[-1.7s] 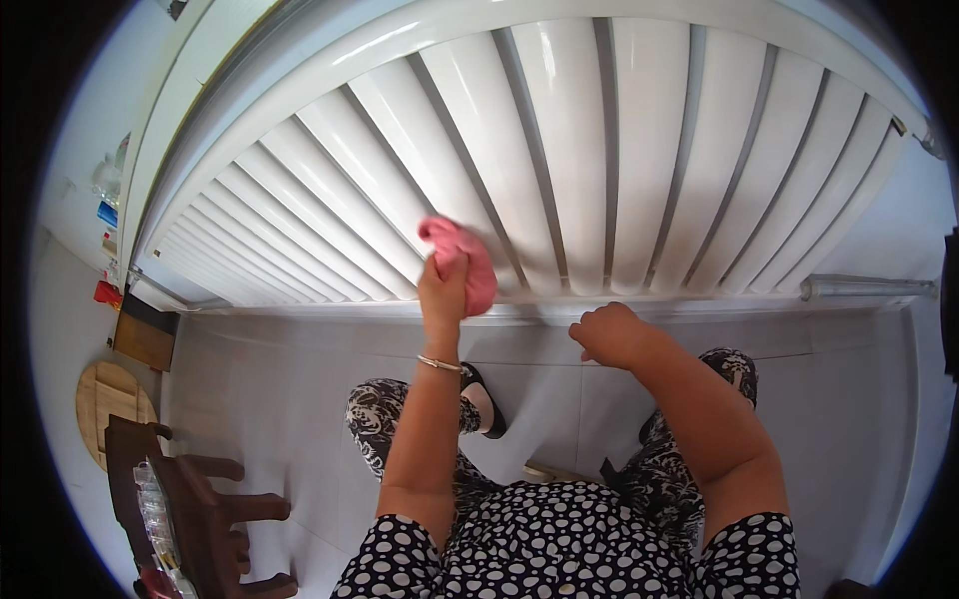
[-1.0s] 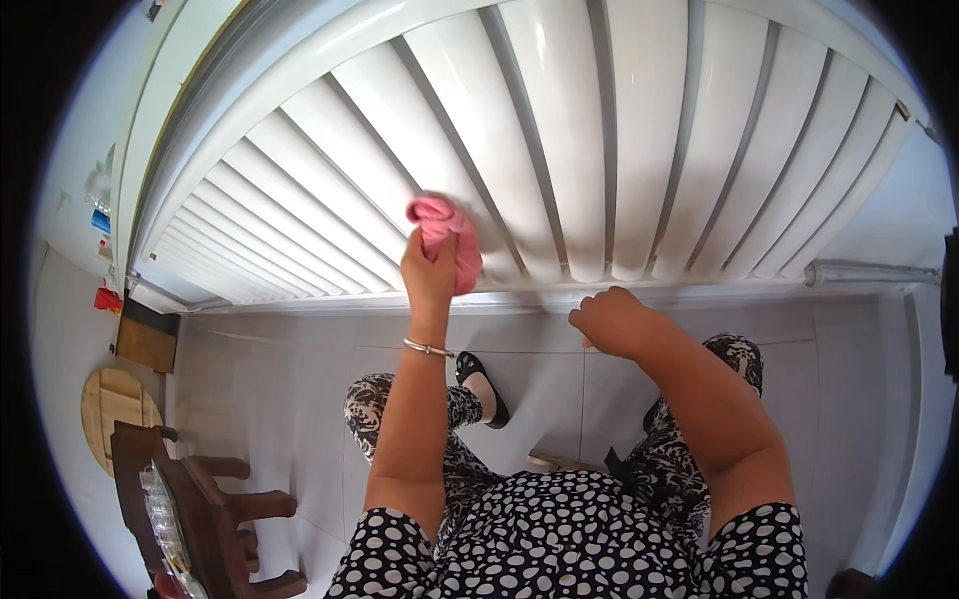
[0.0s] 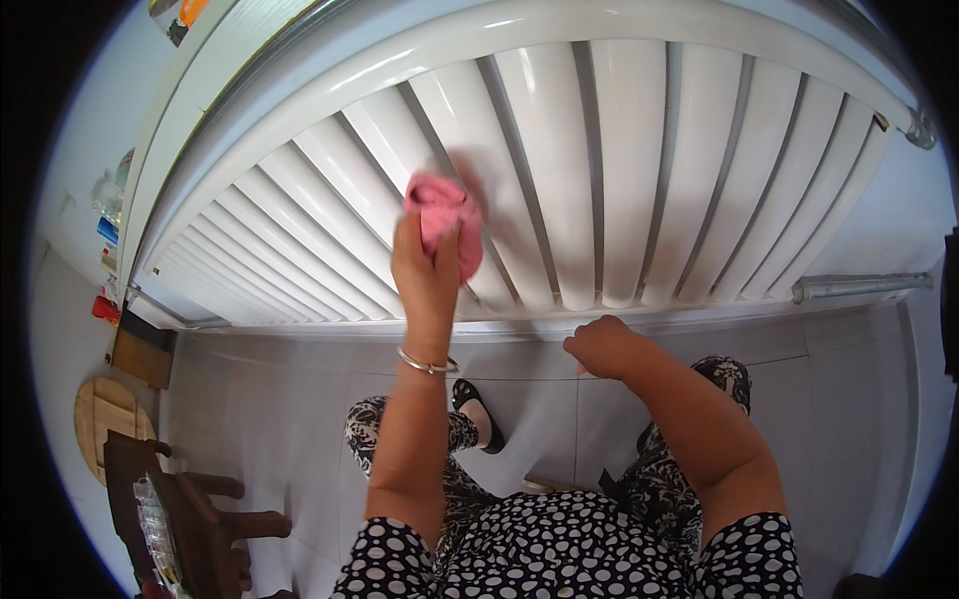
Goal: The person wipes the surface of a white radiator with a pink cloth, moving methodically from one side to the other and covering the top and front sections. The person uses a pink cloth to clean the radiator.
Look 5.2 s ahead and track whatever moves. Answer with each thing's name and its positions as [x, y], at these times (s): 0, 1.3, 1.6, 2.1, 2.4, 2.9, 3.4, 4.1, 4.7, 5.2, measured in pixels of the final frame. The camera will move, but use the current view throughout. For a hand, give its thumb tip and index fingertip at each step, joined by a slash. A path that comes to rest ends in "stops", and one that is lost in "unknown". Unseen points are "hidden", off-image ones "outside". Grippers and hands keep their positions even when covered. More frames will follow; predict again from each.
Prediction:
pink cloth: [448, 219] [524, 324] [509, 288] [434, 142] [481, 235] [520, 311] [503, 256] [530, 195] [553, 300] [554, 246]
left hand: [447, 223]/[428, 213] [527, 318]/[519, 312] [510, 286]/[499, 283] [438, 136]/[429, 143] [485, 230]/[472, 224] [522, 304]/[512, 299] [509, 254]/[486, 246] [532, 198]/[506, 177] [554, 299]/[545, 295] [544, 268]/[537, 242]
right hand: [580, 370]/[584, 355] [581, 373]/[589, 356] [586, 365]/[591, 350] [591, 354]/[592, 345] [590, 359]/[595, 342] [589, 364]/[591, 352] [589, 360]/[594, 345] [597, 350]/[599, 342] [600, 372]/[606, 357] [598, 368]/[604, 353]

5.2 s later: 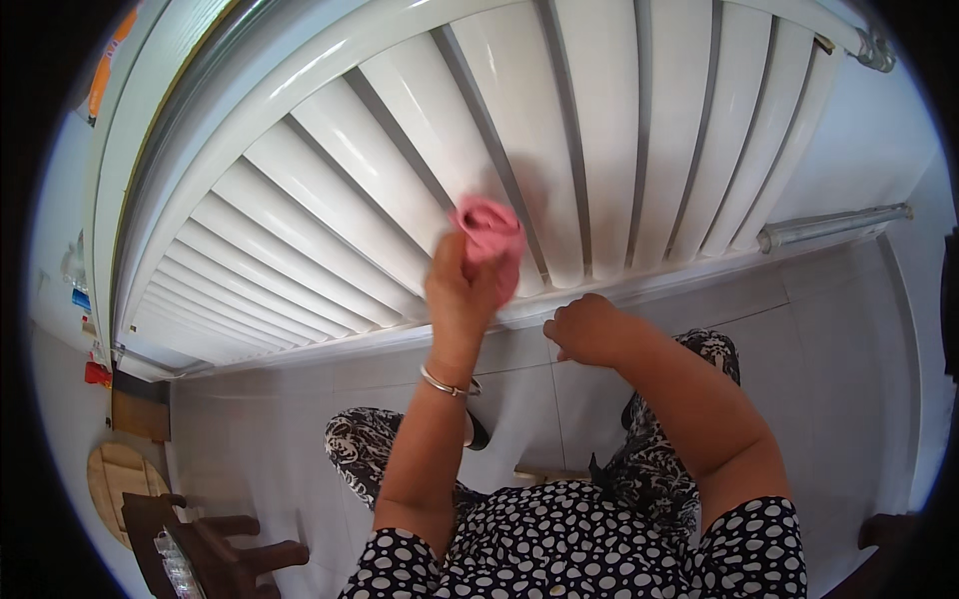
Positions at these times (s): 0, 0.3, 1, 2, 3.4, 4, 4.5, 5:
pink cloth: [490, 240] [464, 67] [543, 270] [524, 293] [598, 266] [633, 239] [662, 120] [637, 271]
left hand: [484, 264]/[472, 239] [433, 104]/[436, 54] [524, 284]/[526, 270] [517, 320]/[474, 252] [447, 336]/[425, 285] [462, 346]/[456, 315] [482, 372]/[481, 343] [494, 388]/[495, 358]
right hand: [564, 355]/[568, 339] [568, 346]/[571, 332] [569, 369]/[570, 355] [520, 307]/[514, 262] [604, 260]/[613, 251] [638, 232]/[654, 234] [666, 108]/[686, 108] [641, 262]/[652, 261]

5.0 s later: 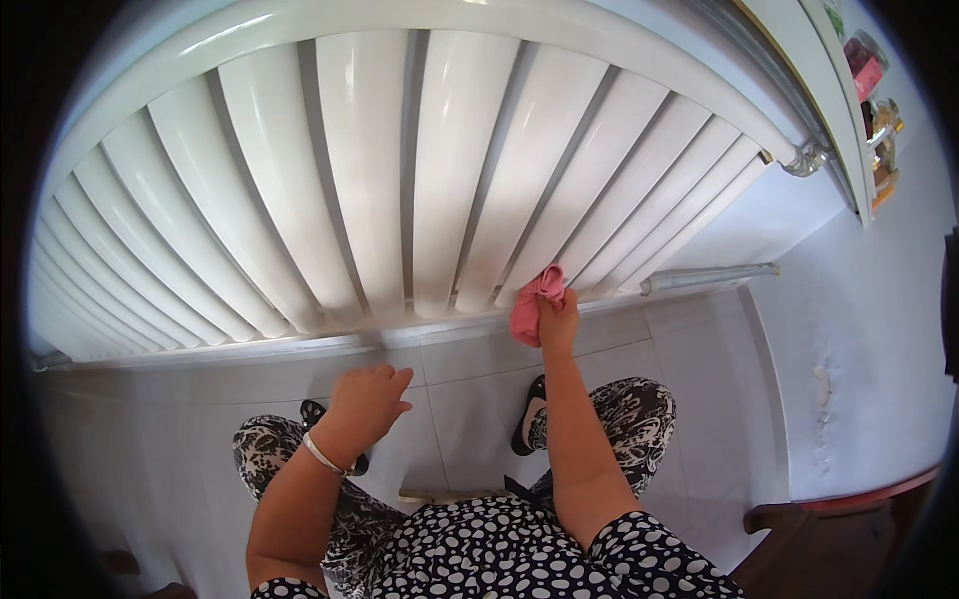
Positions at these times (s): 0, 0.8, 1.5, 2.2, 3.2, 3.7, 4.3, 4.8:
pink cloth: [535, 302] [620, 195] [556, 274] [579, 261] [576, 284] [559, 307] [734, 169] [665, 224]
left hand: [403, 409]/[404, 377] [393, 393]/[391, 363] [404, 402]/[402, 376] [389, 390]/[386, 362] [394, 407]/[397, 375] [380, 390]/[376, 365] [383, 394]/[381, 366] [395, 407]/[397, 375]
right hand: [540, 295]/[550, 295] [634, 162]/[639, 165] [565, 267]/[576, 264] [588, 252]/[601, 257] [582, 279]/[591, 273] [565, 288]/[575, 288] [757, 164]/[766, 165] [670, 215]/[678, 211]

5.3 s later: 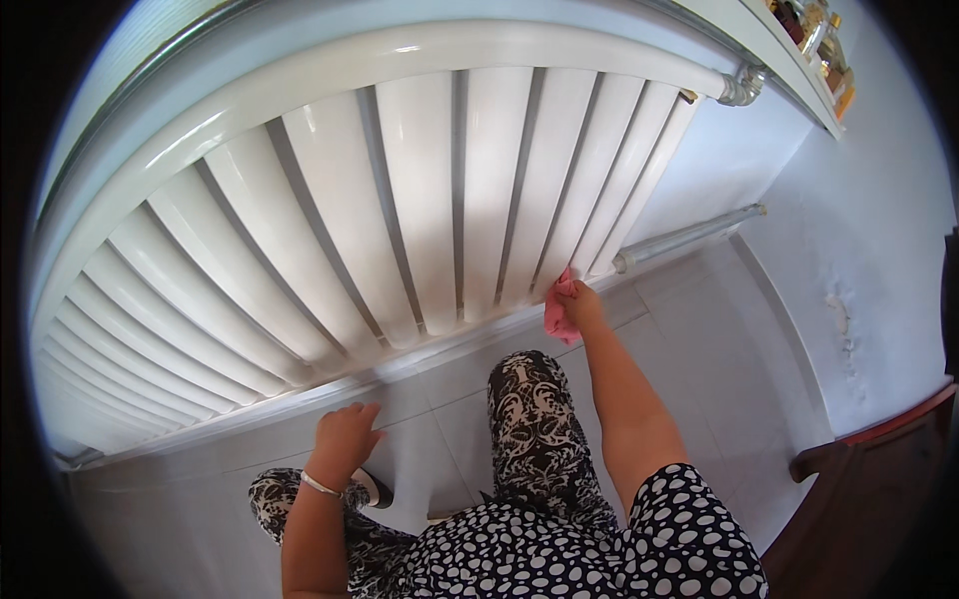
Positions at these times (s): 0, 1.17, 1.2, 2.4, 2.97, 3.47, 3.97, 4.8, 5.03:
pink cloth: [560, 307] [587, 252] [584, 256] [675, 152] [609, 257] [590, 293] [666, 135] [589, 270] [579, 294]
right hand: [559, 291]/[567, 284] [588, 228]/[603, 229] [586, 233]/[601, 234] [681, 137]/[686, 144] [609, 238]/[622, 243] [591, 271]/[603, 275] [669, 105]/[683, 119] [598, 251]/[608, 258] [586, 273]/[595, 278]

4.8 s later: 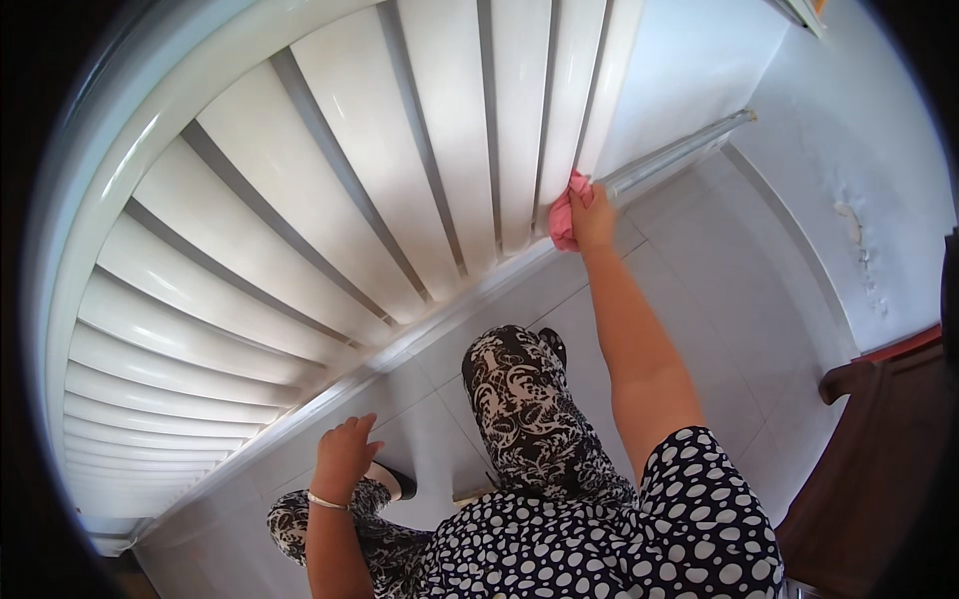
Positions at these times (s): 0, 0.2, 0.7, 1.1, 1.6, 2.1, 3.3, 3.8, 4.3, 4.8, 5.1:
pink cloth: [566, 211] [561, 237] [659, 42] [627, 65] [589, 204] [567, 165] [558, 237] [569, 123] [553, 117] [534, 247] [534, 241]
right hand: [572, 189]/[585, 193] [564, 213]/[576, 216] [672, 35]/[684, 46] [625, 60]/[646, 65] [584, 198]/[598, 198] [567, 162]/[592, 153] [551, 231]/[574, 229] [566, 109]/[593, 105] [537, 116]/[584, 110] [524, 246]/[551, 236] [526, 233]/[552, 226]

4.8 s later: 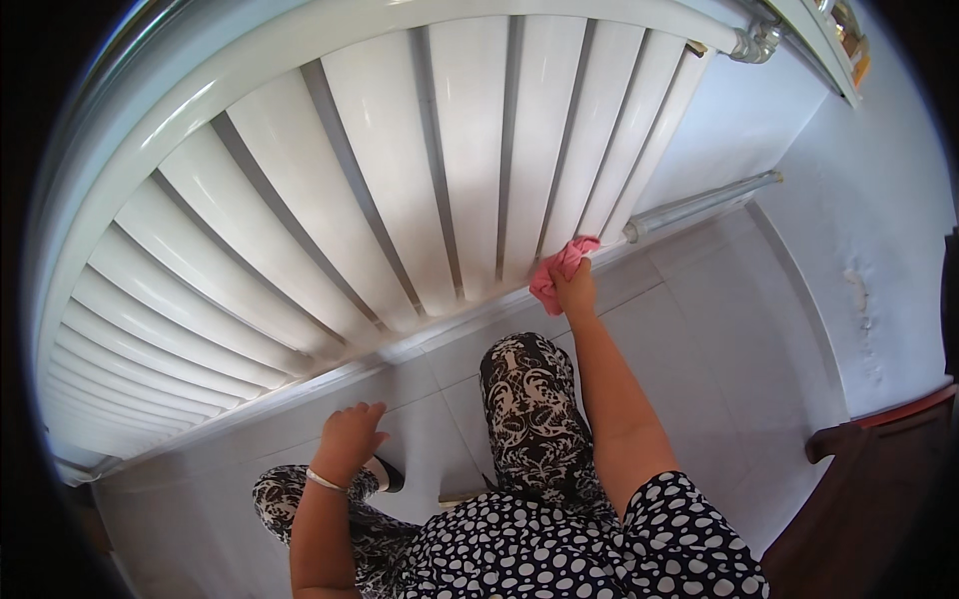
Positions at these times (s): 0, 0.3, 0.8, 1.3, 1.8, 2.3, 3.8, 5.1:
pink cloth: [559, 270] [561, 264] [616, 74] [568, 229] [558, 270] [583, 65] [622, 139] [148, 109]
left hand: [384, 439]/[381, 409] [384, 436]/[381, 407] [385, 435]/[380, 407] [386, 439]/[381, 412] [386, 436]/[382, 408] [386, 432]/[379, 407] [395, 431]/[387, 406] [403, 437]/[393, 411]
right hand: [551, 267]/[576, 262] [555, 255]/[580, 252] [606, 66]/[649, 70] [556, 229]/[589, 223] [549, 263]/[576, 261] [569, 61]/[618, 59] [614, 133]/[643, 125] [180, 108]/[167, 88]

